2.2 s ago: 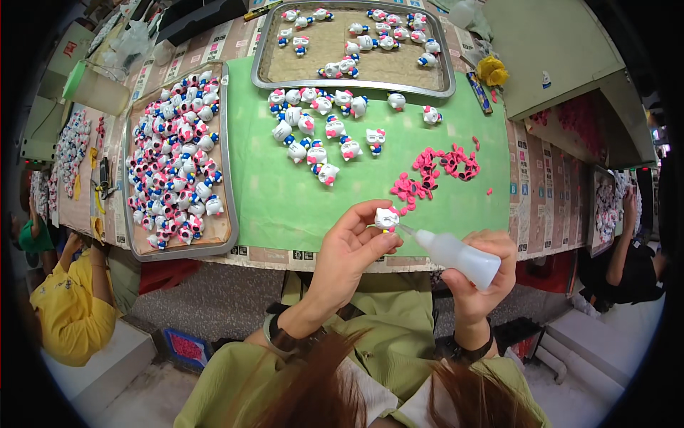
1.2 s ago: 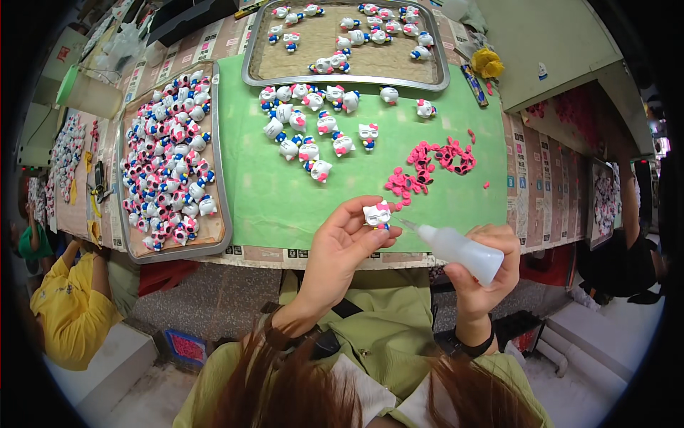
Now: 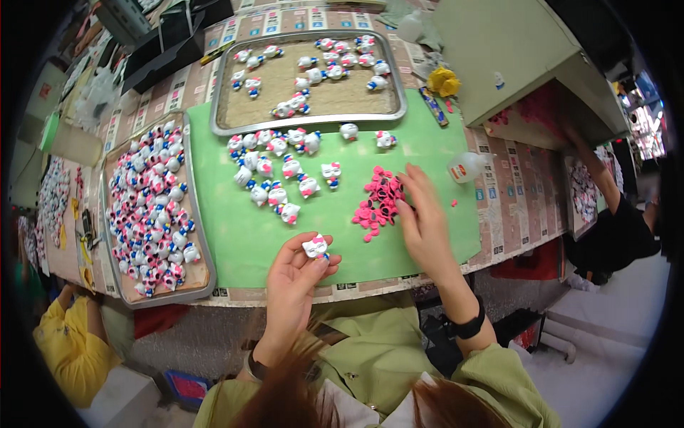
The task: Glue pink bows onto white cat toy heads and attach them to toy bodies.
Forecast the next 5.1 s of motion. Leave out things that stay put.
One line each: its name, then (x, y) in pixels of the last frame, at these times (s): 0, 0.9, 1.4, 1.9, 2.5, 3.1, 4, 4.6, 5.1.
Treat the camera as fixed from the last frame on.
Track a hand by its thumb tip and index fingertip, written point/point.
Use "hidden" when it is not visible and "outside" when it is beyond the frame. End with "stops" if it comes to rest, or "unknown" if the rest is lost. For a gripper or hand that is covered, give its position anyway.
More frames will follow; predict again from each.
white cat toy figure: (316, 248) (365, 263) (363, 262) (367, 266) (367, 276) (355, 269) (359, 265) (360, 267) (355, 269)
pink toy sunglasses: hidden (361, 243) (364, 263) (367, 273) (371, 281) (347, 266) (352, 263) (364, 274) (363, 270)
left hand: (322, 260)/(314, 234) (368, 277)/(368, 249) (365, 275)/(366, 247) (363, 280)/(366, 251) (363, 286)/(364, 266) (348, 274)/(357, 250) (346, 268)/(362, 247) (364, 284)/(354, 256) (362, 283)/(353, 253)
right hand: (400, 203)/(401, 183) (379, 250)/(374, 242) (384, 274)/(373, 260) (380, 274)/(376, 253) (380, 281)/(375, 269) (362, 283)/(365, 260) (364, 281)/(370, 258) (377, 270)/(370, 257) (372, 272)/(365, 256)

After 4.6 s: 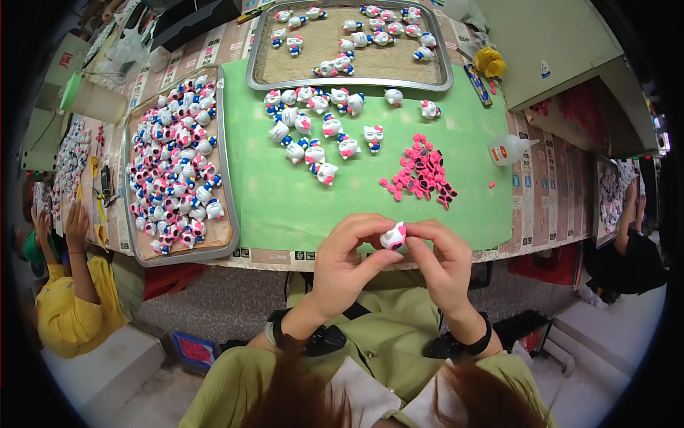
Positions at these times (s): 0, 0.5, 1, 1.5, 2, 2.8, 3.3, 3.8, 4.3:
left hand: (396, 255)/(390, 224) (394, 254)/(389, 222) (394, 256)/(393, 225) (392, 251)/(392, 230) (393, 252)/(396, 234) (382, 248)/(382, 232) (382, 245)/(383, 230) stops
right hand: (411, 242)/(404, 228) (405, 245)/(400, 226) (407, 244)/(399, 230) (406, 244)/(400, 226) (405, 245)/(397, 226) (393, 244)/(384, 229) (392, 242)/(385, 223) (394, 238)/(393, 220) (392, 238)/(386, 222)

